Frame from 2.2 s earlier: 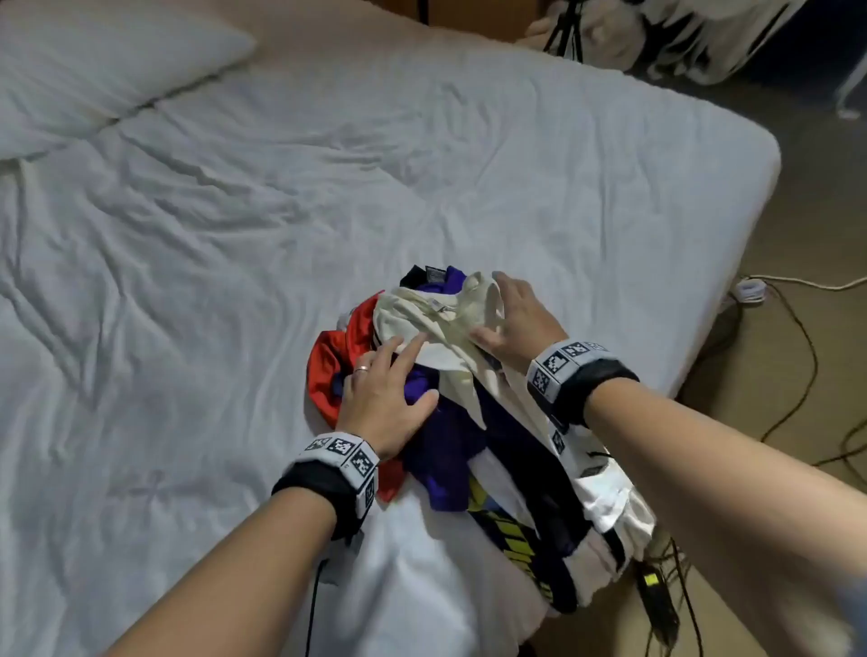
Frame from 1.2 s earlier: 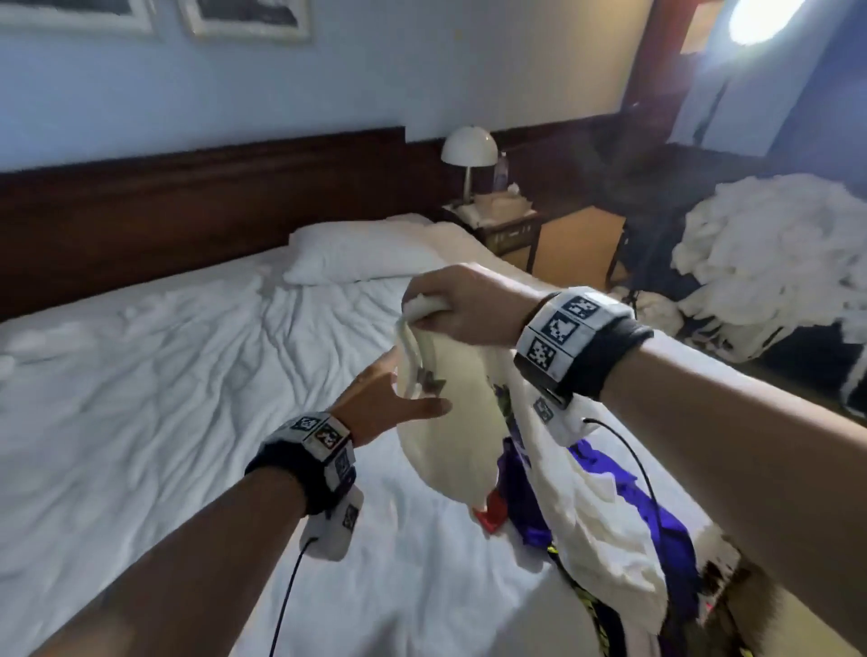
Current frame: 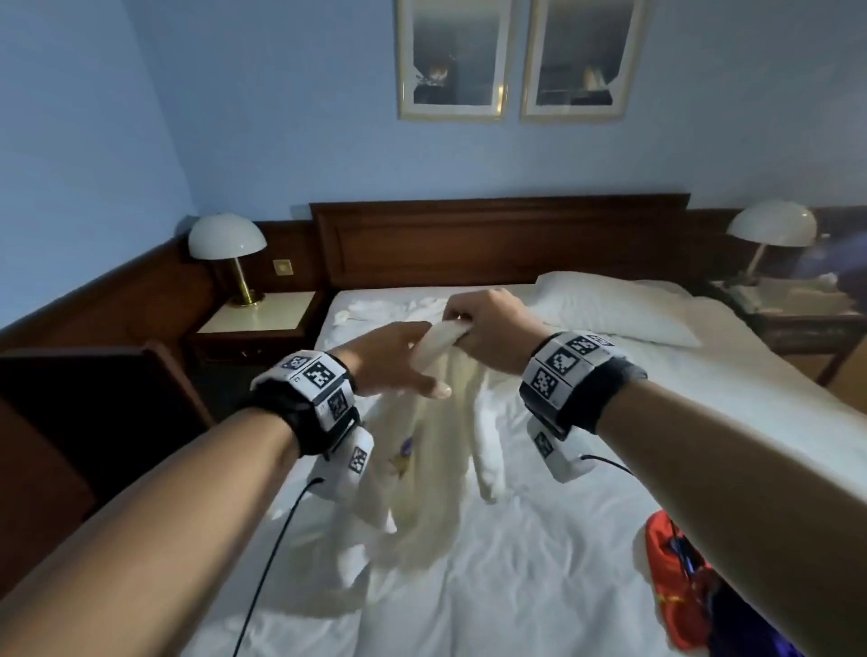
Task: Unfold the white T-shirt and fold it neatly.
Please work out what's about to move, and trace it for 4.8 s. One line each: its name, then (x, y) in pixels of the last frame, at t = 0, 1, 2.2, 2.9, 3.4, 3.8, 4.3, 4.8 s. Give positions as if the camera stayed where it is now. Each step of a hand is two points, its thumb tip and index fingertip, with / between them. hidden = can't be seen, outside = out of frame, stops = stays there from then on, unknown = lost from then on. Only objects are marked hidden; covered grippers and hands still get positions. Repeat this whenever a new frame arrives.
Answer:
white T-shirt with a cartoon print: (431, 454) (451, 506) (352, 477) (346, 463) (419, 458) (389, 504) (412, 552) (403, 498)
left hand: (442, 391)/(441, 355) (416, 354)/(412, 367) (358, 310)/(381, 292) (230, 385)/(280, 361) (358, 342)/(362, 353) (363, 320)/(373, 340) (276, 447)/(264, 459) (222, 386)/(241, 381)
right hand: (450, 337)/(451, 339) (433, 359)/(446, 343) (402, 444)/(397, 429) (414, 294)/(410, 302) (425, 325)/(433, 329) (523, 440)/(520, 448) (598, 450)/(593, 463) (567, 383)/(570, 400)

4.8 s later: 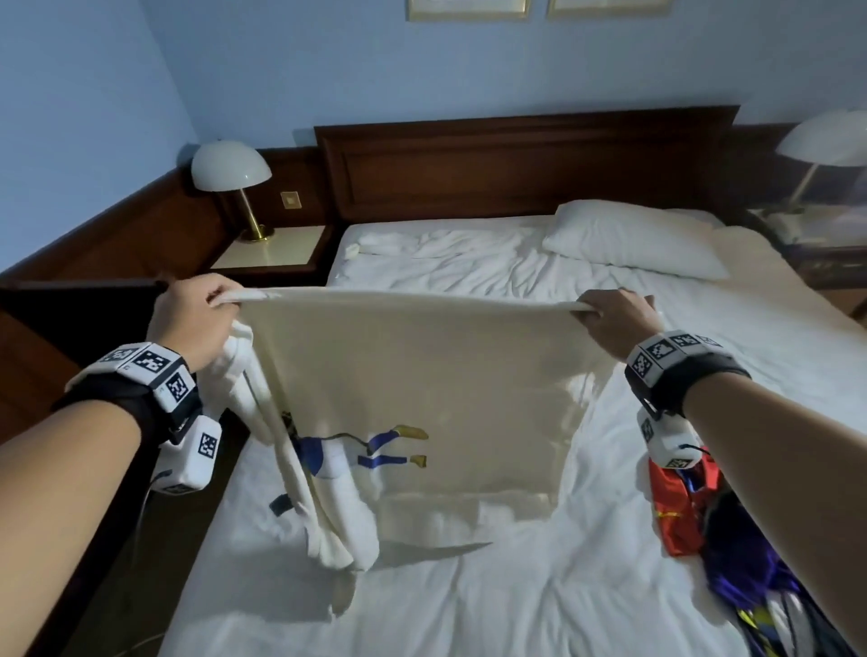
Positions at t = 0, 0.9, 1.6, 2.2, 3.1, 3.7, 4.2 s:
white T-shirt with a cartoon print: (406, 413) (389, 249) (414, 408) (421, 482) (411, 492) (385, 497) (378, 503)
left hand: (225, 305)/(244, 301) (273, 165)/(281, 153) (273, 483)/(281, 484) (372, 629)/(382, 592) (300, 585)/(295, 581) (238, 614)/(227, 627) outside
right hand: (579, 306)/(581, 323) (541, 197)/(529, 199) (540, 459)/(536, 455) (571, 621)/(567, 595) (434, 615)/(436, 622) (299, 638)/(307, 637) outside

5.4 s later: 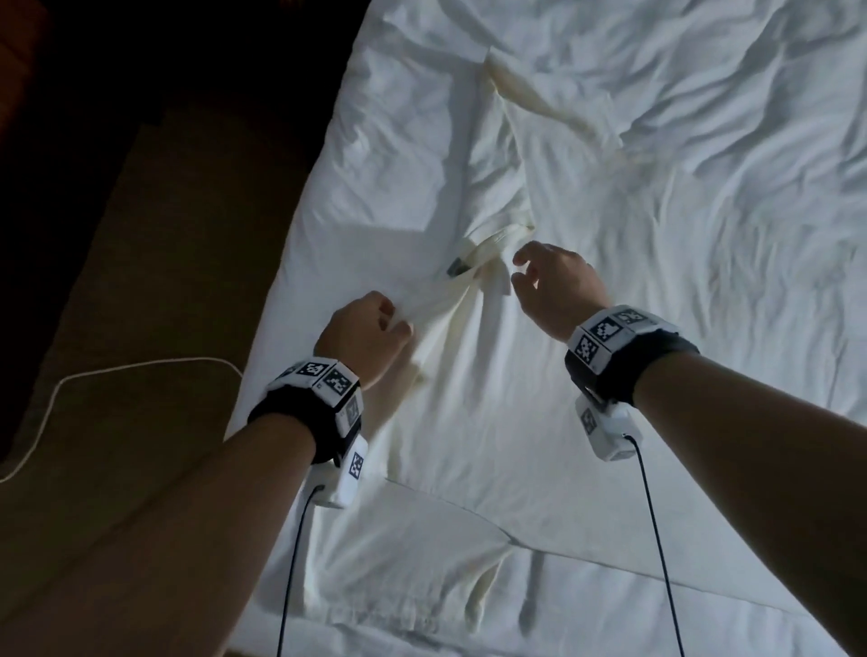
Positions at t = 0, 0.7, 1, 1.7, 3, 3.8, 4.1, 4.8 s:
white T-shirt with a cartoon print: (616, 393) (586, 357) (557, 351) (538, 359) (647, 397) (657, 396) (676, 366) (670, 296)
left hand: (405, 318)/(393, 312) (377, 301)/(367, 308) (331, 304)/(322, 309) (350, 350)/(316, 385) (532, 567)/(527, 519) (505, 528)/(520, 528) (535, 469)/(545, 480) (561, 297)/(569, 290)
right hand: (519, 272)/(514, 264) (500, 185)/(489, 180) (420, 173)/(396, 127) (428, 204)/(413, 175) (777, 613)/(778, 594) (798, 608)/(779, 581) (847, 581)/(831, 572) (841, 398)/(826, 407)

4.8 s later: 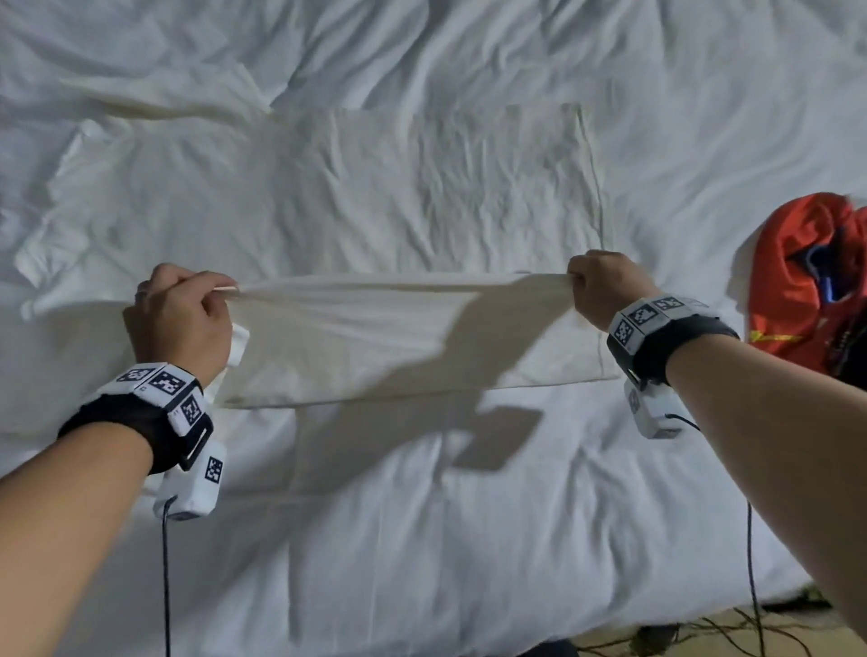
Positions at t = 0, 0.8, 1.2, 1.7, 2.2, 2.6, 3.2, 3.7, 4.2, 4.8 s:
white T-shirt with a cartoon print: (325, 251) (319, 240) (312, 254) (312, 272) (367, 443) (364, 449) (375, 446) (343, 477) (299, 485) (322, 454)
left hand: (205, 299)/(228, 286) (321, 315)/(305, 289) (298, 420)/(293, 370) (219, 395)/(231, 367) (244, 648)/(278, 585) outside/(310, 608) (356, 609)/(370, 545) outside/(181, 618) (164, 622)/(162, 621) (36, 598)/(29, 576)
right hand: (583, 275)/(576, 290) (508, 305)/(509, 283) (544, 376)/(540, 323) (590, 366)/(571, 353) (681, 537)/(649, 511) (697, 499)/(691, 497) (714, 541)/(719, 528) (342, 586)/(337, 564) (274, 544)/(282, 545) (221, 471)/(204, 444)

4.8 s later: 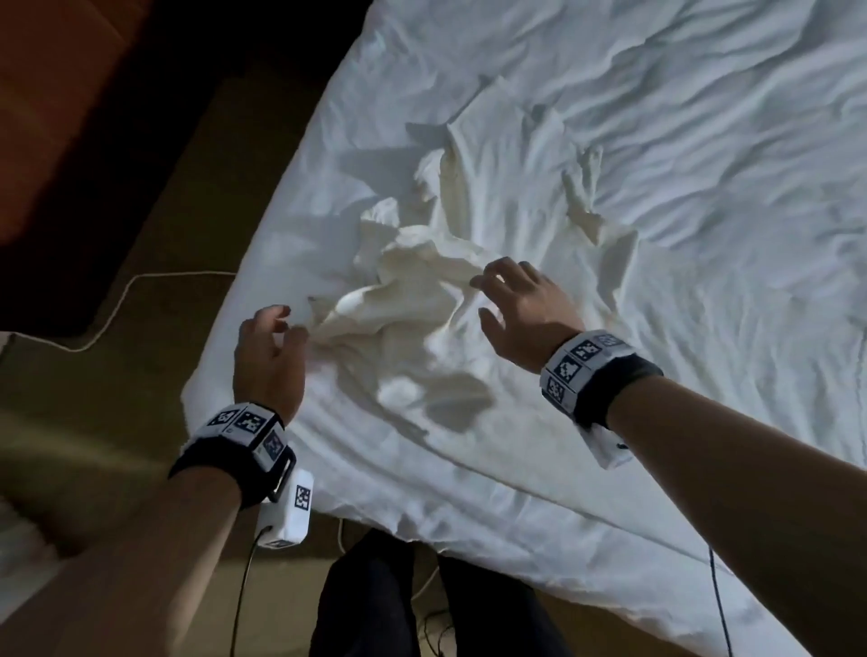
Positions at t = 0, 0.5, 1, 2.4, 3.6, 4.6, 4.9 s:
white T-shirt with a cartoon print: (583, 339) (564, 345) (545, 343) (503, 336) (550, 339) (540, 324) (532, 323)
left hand: (304, 324)/(292, 309) (337, 341)/(325, 298) (298, 349)/(265, 378) (256, 366)/(247, 373) (329, 381)/(318, 351) (344, 400)/(310, 340) (325, 392)/(299, 332)
right hand: (484, 310)/(476, 282) (492, 245)/(498, 229) (395, 415)/(405, 406) (349, 236)/(335, 230) (487, 245)/(477, 242) (418, 335)/(418, 286) (391, 371)/(387, 329)

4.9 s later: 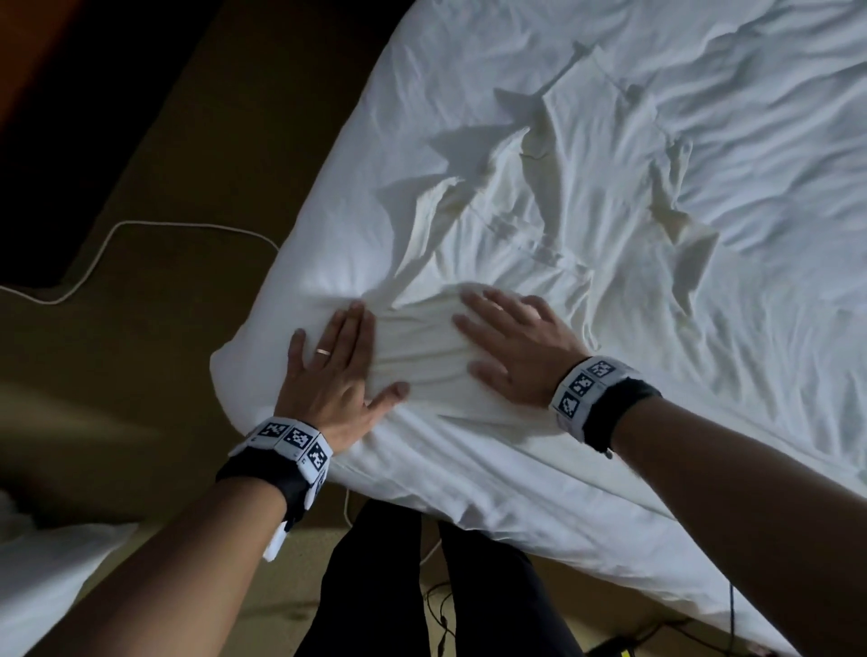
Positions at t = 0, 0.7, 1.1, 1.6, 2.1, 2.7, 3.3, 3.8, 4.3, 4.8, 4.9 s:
white T-shirt with a cartoon print: (637, 325) (636, 329) (632, 343) (629, 341) (636, 342) (636, 343) (633, 344) (626, 340) (624, 347) (624, 347) (619, 353)
left hand: (403, 380)/(366, 312) (393, 372)/(373, 314) (369, 388)/(404, 346) (377, 346)/(383, 339) (363, 323)/(371, 311) (354, 336)/(373, 331) (431, 386)/(431, 344) (465, 401)/(443, 337) (610, 269)/(592, 263) (694, 263)/(706, 226) (689, 255)/(711, 218)
right hand: (471, 362)/(461, 315) (508, 234)/(502, 235) (572, 433)/(567, 432) (568, 447)/(560, 442) (564, 439)/(557, 433) (562, 446)/(555, 437) (543, 425)/(547, 401) (579, 423)/(600, 367) (812, 382)/(800, 382) outside outside

